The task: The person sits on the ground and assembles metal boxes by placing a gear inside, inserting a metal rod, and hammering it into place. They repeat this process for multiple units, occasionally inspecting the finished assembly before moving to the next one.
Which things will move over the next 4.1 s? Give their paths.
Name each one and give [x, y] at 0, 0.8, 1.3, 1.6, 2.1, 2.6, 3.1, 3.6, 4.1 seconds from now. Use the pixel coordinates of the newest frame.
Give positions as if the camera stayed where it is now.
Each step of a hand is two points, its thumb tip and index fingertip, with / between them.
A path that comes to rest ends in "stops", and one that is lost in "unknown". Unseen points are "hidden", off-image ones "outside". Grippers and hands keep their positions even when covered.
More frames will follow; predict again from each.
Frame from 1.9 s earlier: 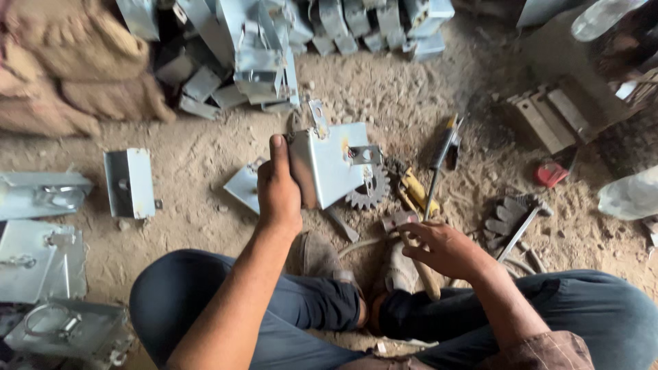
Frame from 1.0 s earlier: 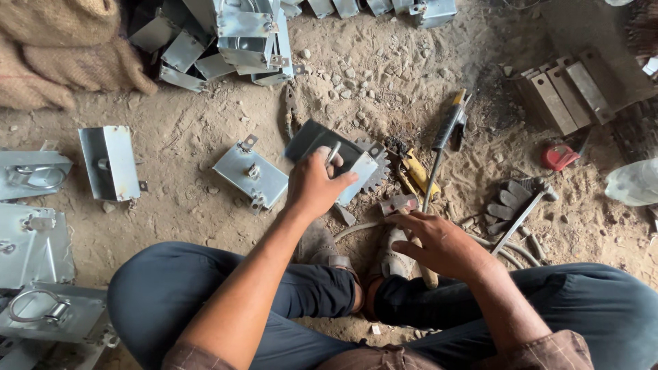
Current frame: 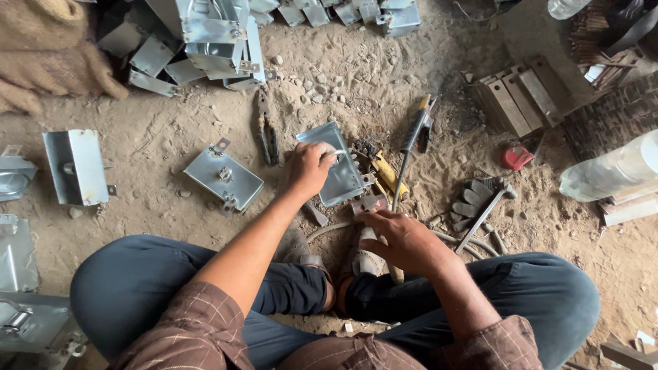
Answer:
galvanized metal box with ring handle: [332, 164] [334, 168] [334, 168] [334, 168] [336, 158] [333, 165] [340, 164] [341, 144] outside
left hand: [333, 158]/[331, 156] [314, 146]/[313, 130] [315, 142]/[319, 122] [322, 136]/[326, 115] [346, 186]/[344, 178] [340, 202]/[339, 199] [350, 193]/[349, 197] [356, 156]/[341, 154] outside
right hand: [360, 246]/[356, 215] [359, 242]/[357, 213] [364, 242]/[358, 211] [363, 242]/[360, 211] [370, 239]/[364, 214] [380, 244]/[376, 216] [387, 244]/[377, 217] [388, 239]/[380, 211] [387, 246]/[379, 220]

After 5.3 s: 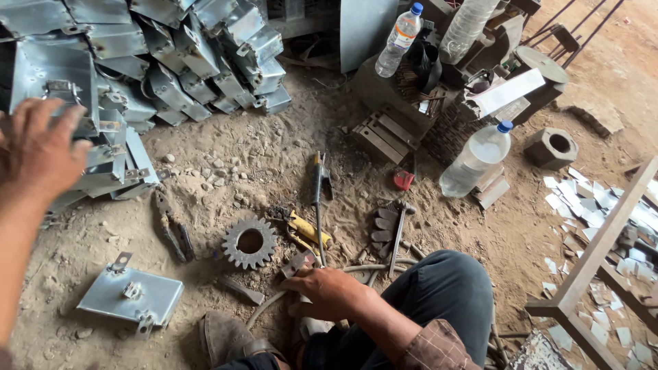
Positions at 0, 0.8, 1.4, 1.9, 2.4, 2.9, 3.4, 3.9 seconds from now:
left hand: [90, 146]/[80, 110] [199, 259]/[187, 230] [205, 263]/[196, 234] [206, 260]/[197, 237] [200, 259]/[195, 243] stops
right hand: [291, 315]/[281, 284] [276, 232]/[274, 196] [273, 232]/[274, 200] [281, 228]/[280, 221] [272, 231]/[269, 219] [274, 231]/[272, 222] stops

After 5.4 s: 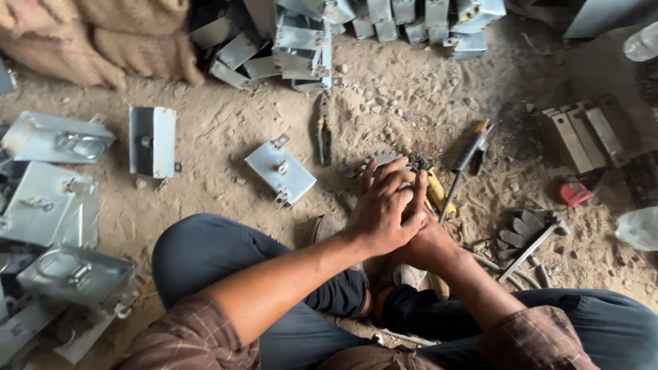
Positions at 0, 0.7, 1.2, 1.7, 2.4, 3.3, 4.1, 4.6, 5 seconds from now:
galvanized metal box with ring handle: [281, 171] [281, 171] [281, 171] [282, 179] [304, 174] [442, 214] [431, 188] [423, 176] [408, 179]
wooden-handled hammer: [434, 280] [434, 280] [434, 280] [434, 280] [434, 280] [434, 280] [434, 280] [434, 280] [426, 253]
left hand: [420, 214]/[408, 201] [330, 158]/[346, 144] [292, 153]/[277, 145] [280, 168]/[279, 165] [286, 155]/[286, 153] [398, 177]/[395, 186] [414, 210]/[411, 155] [398, 193]/[402, 152] [380, 173]/[405, 146]
right hand: [388, 238]/[380, 209] [401, 258]/[393, 233] [404, 252]/[401, 233] [401, 248]/[400, 231] [411, 254]/[405, 234] [470, 210]/[461, 197] [484, 186]/[442, 177] [468, 179]/[431, 185] [411, 259]/[432, 227]

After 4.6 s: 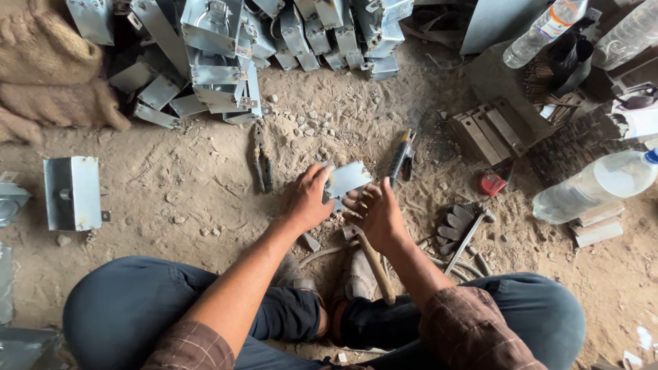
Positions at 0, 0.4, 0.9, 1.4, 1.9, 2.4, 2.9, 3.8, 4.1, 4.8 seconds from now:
galvanized metal box with ring handle: [345, 183] [329, 191] [320, 209] [313, 198] [315, 181] [322, 187] [327, 187] [354, 176] [360, 178] [362, 181]
wooden-handled hammer: [372, 260] [371, 255] [383, 239] [416, 196] [384, 204] [372, 221] [376, 217] [378, 219] [381, 233] [384, 225]
left hand: [329, 202]/[327, 164] [309, 186]/[327, 158] [293, 190]/[316, 163] [311, 178]/[314, 165] [319, 176]/[314, 161] [319, 177]/[325, 174] [326, 178]/[330, 174] [326, 187]/[331, 165] [334, 183]/[333, 166] [333, 188]/[336, 165]
right hand: [386, 180]/[359, 190] [360, 263]/[375, 230] [379, 238]/[376, 249] [412, 188]/[399, 201] [377, 201]/[375, 213] [370, 202]/[366, 222] [371, 202]/[369, 223] [368, 204]/[368, 224] [370, 217]/[372, 234] [366, 215]/[375, 232]

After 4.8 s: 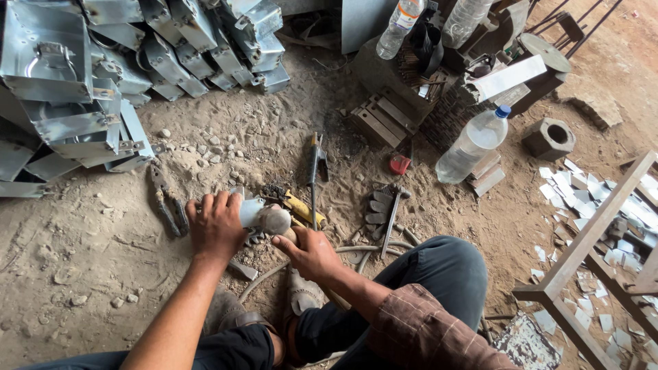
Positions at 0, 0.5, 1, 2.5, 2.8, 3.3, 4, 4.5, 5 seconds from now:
galvanized metal box with ring handle: [245, 213] [244, 212] [243, 210] [245, 213] [247, 213] [248, 213] [243, 221] [242, 216] [230, 220]
wooden-handled hammer: [294, 243] [295, 246] [287, 244] [291, 240] [291, 235] [293, 224] [288, 217] [280, 231] [280, 228]
left hand: [237, 219]/[233, 195] [235, 216]/[232, 196] [243, 210]/[235, 194] [234, 219]/[235, 195] [234, 222]/[235, 195] [236, 221]/[237, 198] [230, 223]/[232, 204] [227, 219]/[229, 206] [213, 228]/[154, 207]
right hand: [274, 239]/[288, 251] [277, 240]/[291, 244] [274, 248]/[292, 249] [273, 222]/[279, 240] [275, 216]/[281, 234] [274, 208]/[279, 222] [271, 198]/[271, 220] [262, 214]/[270, 232] [265, 215]/[271, 234]

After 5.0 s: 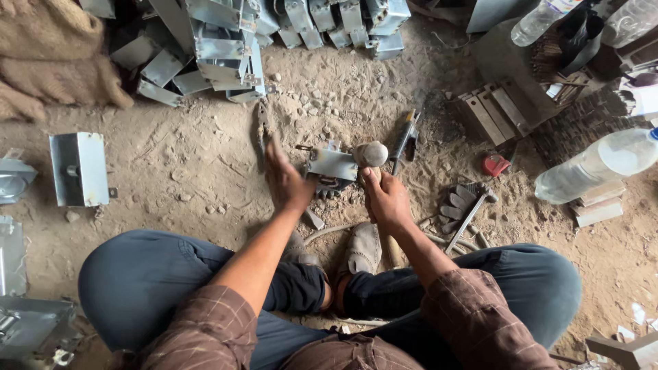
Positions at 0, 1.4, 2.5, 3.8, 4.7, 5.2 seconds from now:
galvanized metal box with ring handle: [331, 168] [344, 165] [359, 165] [363, 168] [304, 156] [301, 159]
wooden-handled hammer: [378, 188] [400, 181] [374, 192] [359, 179] [388, 184] [356, 203]
left hand: [314, 171]/[276, 137] [327, 174]/[319, 151] [338, 179]/[334, 167] [341, 180]/[337, 163] [316, 151]/[316, 138] [313, 156]/[317, 149]
right hand: [369, 171]/[368, 191] [384, 165]/[383, 178] [365, 180]/[365, 203] [350, 162]/[352, 185] [384, 167]/[378, 181] [351, 182]/[350, 200]

